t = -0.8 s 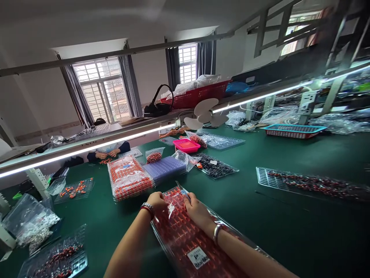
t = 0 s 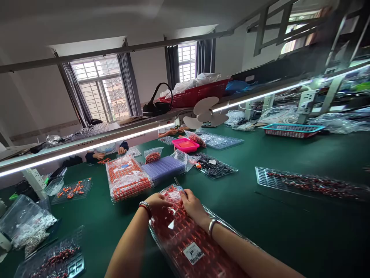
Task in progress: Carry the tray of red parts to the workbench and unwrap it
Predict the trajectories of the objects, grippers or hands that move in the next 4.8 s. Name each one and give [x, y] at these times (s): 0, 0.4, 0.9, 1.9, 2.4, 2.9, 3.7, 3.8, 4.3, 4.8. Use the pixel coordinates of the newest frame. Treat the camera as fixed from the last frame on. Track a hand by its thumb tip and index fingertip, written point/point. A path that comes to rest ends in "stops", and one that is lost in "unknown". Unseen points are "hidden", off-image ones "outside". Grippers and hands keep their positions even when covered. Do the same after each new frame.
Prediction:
plastic-wrapped tray of red parts: [194, 238] [194, 239] [194, 240] [192, 236] [174, 214] [178, 217] [208, 251] [210, 250] [200, 243] [193, 238]
small blue thread snips: [182, 191] [178, 206] [174, 205] [174, 207] [177, 211] [181, 215] [221, 213] [241, 231] [251, 247] [242, 242]
left hand: [171, 203]/[170, 206] [170, 203]/[168, 205] [171, 202]/[168, 203] [170, 203]/[167, 205] [168, 209]/[170, 211] [169, 207]/[169, 211] [147, 215]/[148, 207] [160, 228]/[160, 218] outside/[214, 268] outside/[198, 254]
right hand: [176, 193]/[178, 195] [176, 207]/[173, 200] [170, 207]/[170, 202] [173, 210]/[169, 204] unknown

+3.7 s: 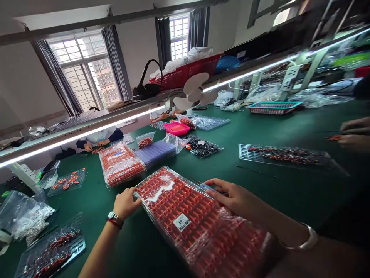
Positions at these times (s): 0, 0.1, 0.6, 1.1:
plastic-wrapped tray of red parts: [194, 220] [195, 219] [187, 215] [181, 211]
small blue thread snips: [205, 188] [222, 200] [229, 212] [222, 209]
left hand: [140, 197]/[141, 190] [152, 206]/[152, 198] [215, 249]/[199, 232] [197, 242]/[186, 224]
right hand: [205, 190]/[202, 188] [220, 204]/[218, 203] [226, 218]/[226, 213] [218, 211]/[219, 210]

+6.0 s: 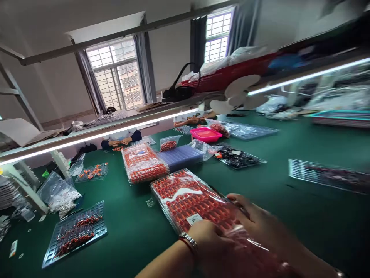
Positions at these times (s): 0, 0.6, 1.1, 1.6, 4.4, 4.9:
plastic-wrapped tray of red parts: [199, 215] [206, 214] [206, 214] [206, 214] [207, 217] [206, 217]
small blue thread snips: hidden [248, 248] [242, 245] [237, 242] [245, 253] [237, 245]
left hand: [237, 248]/[226, 250] [229, 239]/[228, 246] [228, 239]/[231, 245] [227, 239]/[231, 247] [229, 243]/[233, 247] [225, 240]/[232, 247]
right hand: [227, 207]/[224, 204] [252, 250]/[233, 237] unknown

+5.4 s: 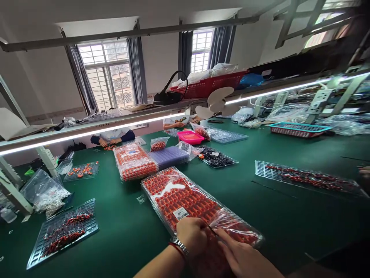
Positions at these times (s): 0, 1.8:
plastic-wrapped tray of red parts: [191, 208] [173, 211]
small blue thread snips: [215, 234] [130, 178]
left hand: [205, 230]/[211, 233] [131, 209]/[134, 207]
right hand: [221, 240]/[210, 229] [124, 184]/[127, 175]

